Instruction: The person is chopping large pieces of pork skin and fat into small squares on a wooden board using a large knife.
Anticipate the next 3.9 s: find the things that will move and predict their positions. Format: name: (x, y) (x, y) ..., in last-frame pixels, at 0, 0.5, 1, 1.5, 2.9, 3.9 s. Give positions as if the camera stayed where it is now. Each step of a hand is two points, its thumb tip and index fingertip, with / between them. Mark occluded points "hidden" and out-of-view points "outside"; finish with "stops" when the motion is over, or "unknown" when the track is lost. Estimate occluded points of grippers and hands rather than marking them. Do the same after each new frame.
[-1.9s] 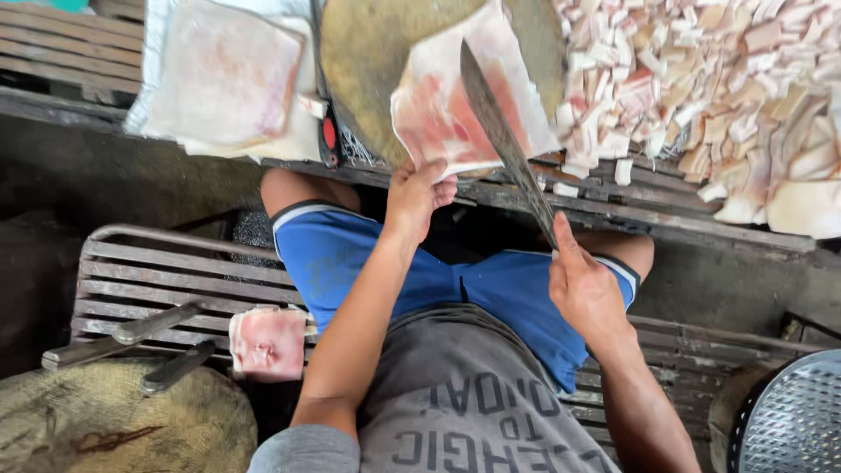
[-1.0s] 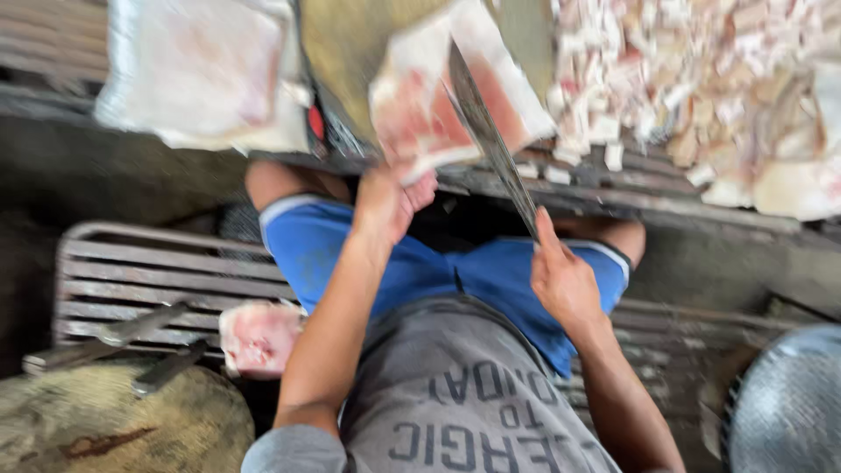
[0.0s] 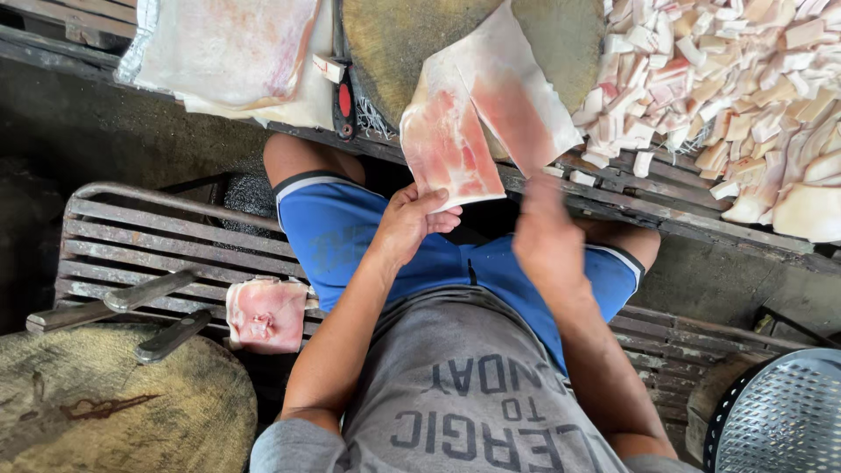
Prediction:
large machete knife: (527, 136) (556, 145) (599, 159) (608, 167) (543, 115) (668, 128)
pink and white pork skin slab: (470, 118) (410, 118) (405, 12) stops
long tapered pork skin piece: hidden (516, 94) (516, 94) (532, 115) (486, 117) (482, 119)
left hand: (441, 193)/(448, 193) (373, 140)/(398, 102) (511, 52)/outside (537, 79)/(531, 51) (453, 123)/(441, 105) (438, 138)/(418, 102)
right hand: (545, 207)/(571, 165) (555, 224)/(578, 179) (584, 238)/(615, 198) (589, 236)/(620, 197) (556, 220)/(575, 171) (635, 242)/(690, 214)

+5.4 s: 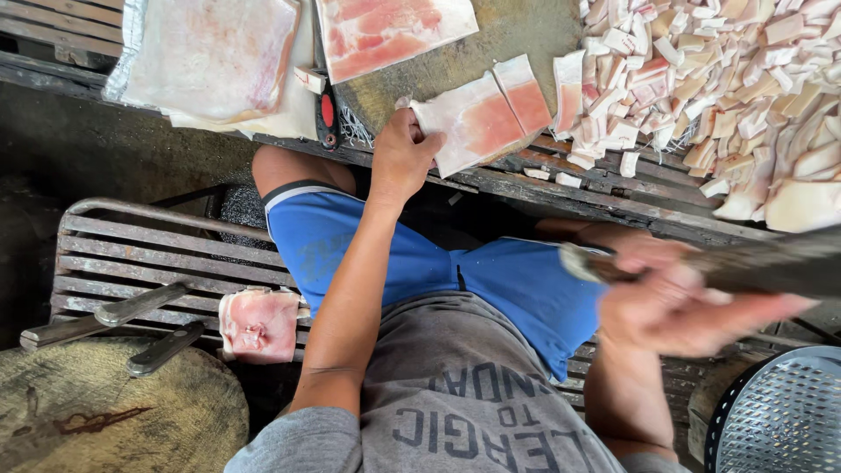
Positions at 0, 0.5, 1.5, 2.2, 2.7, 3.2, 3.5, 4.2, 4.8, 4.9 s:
large machete knife: (749, 267) (551, 131) (482, 117) (592, 146) (632, 169) (605, 161) (595, 155) (575, 150) (584, 149) (592, 154)
pink and white pork skin slab: (389, 29) (389, 29) (389, 29) (389, 29) (389, 29) (389, 29) (389, 29) (389, 29) (441, 87) (461, 71)
long tapered pork skin piece: (480, 118) (481, 120) (496, 101) (566, 88) (606, 100) (584, 97) outside outside stops
left hand: (442, 133)/(427, 126) (444, 126)/(435, 124) (432, 140)/(400, 113) (502, 111)/(531, 88) (502, 102)/(596, 84) (508, 107)/(537, 86) (433, 14)/outside outside (436, 80)/(439, 45) (456, 65)/(461, 32)
right hand: (575, 224)/(592, 189) (553, 225)/(575, 183) (521, 227)/(526, 183) (570, 221)/(609, 176) (598, 236)/(637, 205) (576, 233)/(608, 197) (567, 227)/(601, 190) (553, 229)/(586, 187) (561, 233)/(594, 190) (569, 234)/(604, 191)

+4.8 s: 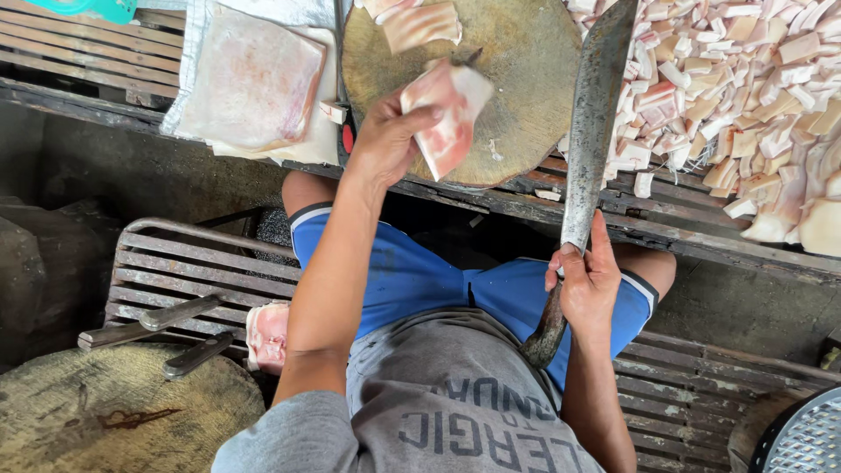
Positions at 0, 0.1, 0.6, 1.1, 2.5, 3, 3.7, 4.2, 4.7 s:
large machete knife: (586, 168) (595, 172) (549, 170) (523, 145) (567, 147) (480, 147) (507, 156) (622, 146) (544, 147)
pink and white pork skin slab: (447, 116) (463, 101) (469, 142) (455, 159) (446, 159) (439, 162) (437, 179) (435, 162) (457, 144)
left hand: (439, 109)/(442, 80) (455, 95)/(459, 67) (432, 143)/(442, 131) (422, 159)/(430, 144) (422, 155)/(427, 141) (419, 170)/(406, 151) (423, 170)/(421, 153) (423, 165)/(425, 150) (447, 150)/(444, 130)
right hand: (567, 249)/(599, 206) (575, 250)/(609, 208) (561, 257)/(578, 215) (546, 245)/(554, 203) (568, 230)/(590, 187) (513, 241)/(518, 193) (543, 238)/(551, 197) (566, 244)/(613, 215) (551, 234)/(570, 194)

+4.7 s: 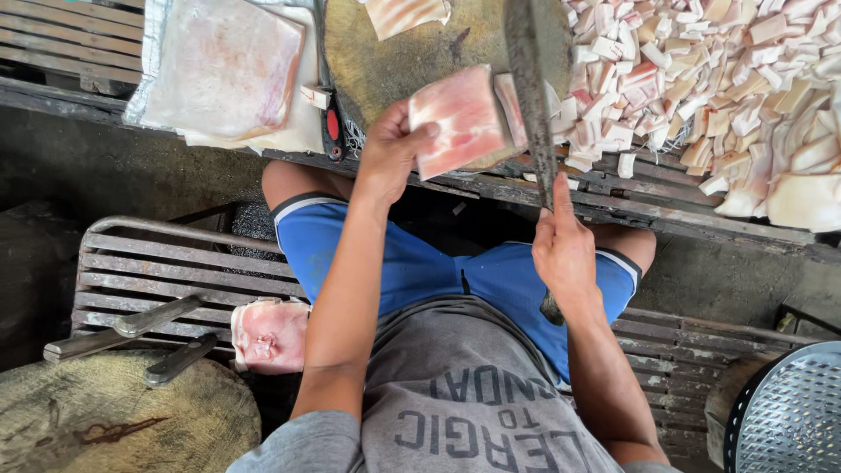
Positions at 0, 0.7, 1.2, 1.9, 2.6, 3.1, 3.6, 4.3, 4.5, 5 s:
large machete knife: (537, 125) (717, 139) (497, 100) (500, 108) (474, 111) (474, 103) (500, 106) (600, 138) (605, 137) (590, 135)
pink and white pork skin slab: (455, 122) (456, 113) (433, 119) (426, 118) (453, 106) (514, 73) (514, 73) (590, 57) (593, 52) (571, 64)
small pink pork strip: hidden hidden hidden hidden hidden (453, 118) (473, 141) (561, 56) stops
left hand: (437, 128)/(433, 107) (433, 131)/(427, 126) (420, 131)/(421, 122) (408, 129)/(410, 117) (437, 121)/(413, 121) (421, 92)/(397, 84) (467, 121)/(462, 110) (469, 126)/(582, 52) (481, 111)/(591, 41) (511, 92)/(528, 76)
right hand: (545, 215)/(564, 173) (651, 231)/(724, 204) (537, 217)/(542, 172) (524, 223)/(534, 178) (511, 209)/(516, 163) (508, 213)/(517, 164) (517, 178)/(529, 133) (576, 208)/(603, 175) (580, 207)/(608, 175) (567, 207)/(595, 173)

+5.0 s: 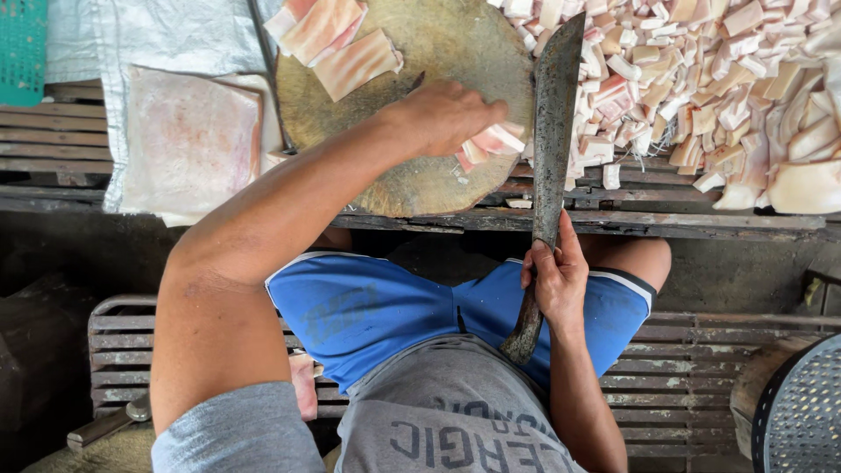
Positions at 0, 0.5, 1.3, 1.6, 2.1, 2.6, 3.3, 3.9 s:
large machete knife: (549, 171) (501, 173) (510, 174) (510, 171) (609, 162) (555, 176) (630, 179) (635, 201)
pink and white pork skin slab: (491, 135) (336, 46) (300, 101) stops
small pink pork strip: (467, 155) (467, 155) (452, 183) (435, 206) (418, 215) (408, 213) (399, 209) (389, 214)
left hand: (464, 141)/(479, 123) (346, 88)/outside (459, 152)/(457, 133) (436, 202)/(426, 167) (419, 214)/(414, 177) (421, 209)/(415, 182) (424, 202)/(416, 184) (426, 209)/(410, 176)
right hand: (537, 244)/(562, 205) (499, 237)/(515, 198) (512, 250)/(530, 207) (520, 262)/(542, 217) (577, 274)/(619, 251) (560, 271)/(591, 228) (573, 277)/(621, 250) (571, 288)/(615, 271)

